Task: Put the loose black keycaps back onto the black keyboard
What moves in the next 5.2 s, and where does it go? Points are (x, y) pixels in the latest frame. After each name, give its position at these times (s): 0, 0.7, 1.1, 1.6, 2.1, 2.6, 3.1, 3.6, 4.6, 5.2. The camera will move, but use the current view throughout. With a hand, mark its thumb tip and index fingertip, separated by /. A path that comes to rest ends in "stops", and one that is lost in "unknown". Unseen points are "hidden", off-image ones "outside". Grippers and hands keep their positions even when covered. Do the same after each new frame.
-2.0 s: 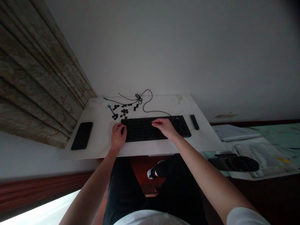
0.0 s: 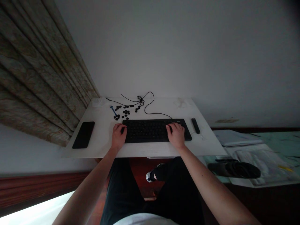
black keycap: hidden hidden (122, 108) (148, 118) (159, 127) (168, 125) (164, 127) (163, 127) (174, 133) (173, 125)
left hand: (125, 129)/(126, 128) (124, 114)/(124, 111) (124, 113)/(124, 113) (148, 119)/(148, 119) (157, 129)/(159, 128) (123, 127)/(124, 127) stops
right hand: (168, 126)/(168, 126) (168, 127)/(167, 127) (168, 127)/(167, 127) (165, 129)/(165, 127) (167, 129)/(166, 125) (168, 129)/(167, 122) (164, 128)/(164, 126) (163, 129)/(162, 127) (173, 134)/(174, 132) (173, 126)/(173, 126)

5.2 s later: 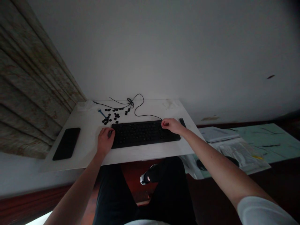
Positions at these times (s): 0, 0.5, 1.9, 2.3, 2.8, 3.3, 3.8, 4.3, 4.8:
black keycap: hidden hidden hidden hidden hidden (110, 115) (124, 123) (143, 137) (145, 142)
left hand: (114, 131)/(114, 131) (114, 132)/(114, 131) (108, 122)/(110, 118) (113, 119)/(114, 118) (111, 119)/(115, 118) (108, 120)/(113, 117) (123, 124)/(120, 122) (140, 137)/(136, 133) (146, 145)/(144, 140)
right hand: (162, 127)/(162, 128) (161, 129)/(162, 127) (181, 122)/(179, 125) (180, 126)/(177, 130) (179, 126)/(177, 131) (179, 126)/(177, 130) (177, 128)/(175, 130) (142, 142)/(142, 133) (147, 145)/(144, 141)

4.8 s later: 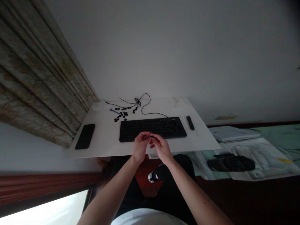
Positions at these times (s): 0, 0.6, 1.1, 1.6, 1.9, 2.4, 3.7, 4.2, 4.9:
black keycap: (150, 136) (156, 136) (159, 139) (159, 139) (158, 140) (157, 137) (159, 140) (162, 141) (162, 141)
left hand: (152, 139)/(149, 135) (156, 140)/(154, 137) (159, 142)/(159, 140) (160, 143)/(160, 139) (159, 143)/(159, 140) (158, 139)/(157, 136) (160, 142)/(158, 140) (160, 144)/(163, 143) (161, 144)/(162, 142)
right hand: (152, 138)/(149, 135) (159, 138)/(157, 136) (160, 141)/(158, 138) (160, 143)/(158, 135) (161, 144)/(161, 134) (160, 144)/(161, 134) (163, 142)/(161, 139) (162, 143)/(162, 141) (165, 145)/(163, 140)

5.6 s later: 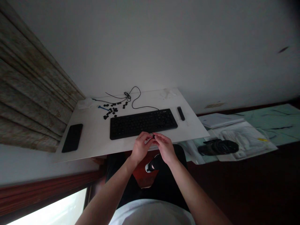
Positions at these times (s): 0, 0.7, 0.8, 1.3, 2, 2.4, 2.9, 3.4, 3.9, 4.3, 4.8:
black keycap: (153, 136) (152, 137) (152, 137) (152, 137) (154, 136) (163, 129) (163, 126) (163, 125) (162, 125) (162, 125) hidden
left hand: (153, 140)/(153, 139) (153, 139)/(154, 136) (153, 139)/(153, 136) (152, 140)/(154, 137) (153, 139)/(156, 136) (144, 134)/(147, 132) (139, 131)/(140, 128) stops
right hand: (155, 136)/(153, 135) (155, 138)/(155, 134) (155, 138)/(155, 133) (153, 139)/(154, 135) (154, 138)/(153, 136) (162, 129)/(161, 131) (162, 126)/(162, 128) (162, 126)/(162, 127) (161, 126)/(163, 127) (161, 126)/(165, 126) (166, 112)/(172, 118)

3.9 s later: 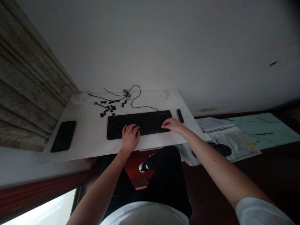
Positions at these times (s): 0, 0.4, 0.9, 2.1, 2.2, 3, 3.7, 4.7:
black keycap: hidden hidden hidden hidden hidden (111, 107) (136, 121) (132, 127)
left hand: (138, 132)/(140, 128) (138, 132)/(140, 129) (138, 131)/(140, 128) (112, 110)/(113, 107) (111, 110)/(113, 107) (110, 109)/(112, 107) (134, 123)/(134, 120) (115, 130)/(115, 125)
right hand: (161, 128)/(162, 128) (161, 128)/(164, 128) (167, 114)/(172, 120) (184, 114)/(183, 118) (184, 114)/(183, 118) (184, 115)/(183, 119) (173, 118)/(173, 119) (130, 129)/(130, 130)

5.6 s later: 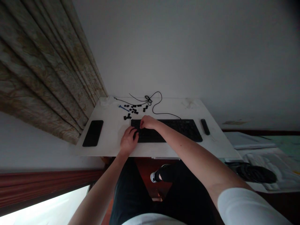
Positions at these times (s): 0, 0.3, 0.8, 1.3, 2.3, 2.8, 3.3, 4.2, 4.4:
black keycap: hidden hidden hidden hidden (126, 116) (129, 113) (129, 113) (160, 125) (166, 130)
left hand: (137, 134)/(138, 130) (137, 134)/(139, 131) (136, 134)/(138, 130) (134, 132)/(135, 129) (125, 118)/(126, 116) (130, 115)/(128, 116) (130, 115)/(128, 116) (160, 124)/(162, 127) (167, 129)/(167, 132)
right hand: (140, 129)/(140, 129) (140, 130)/(141, 126) (141, 126)/(142, 124) (199, 126)/(199, 128) (196, 128)/(195, 129) (198, 128)/(196, 129) (199, 128)/(196, 129) (189, 131)/(187, 131) (176, 137)/(175, 132)

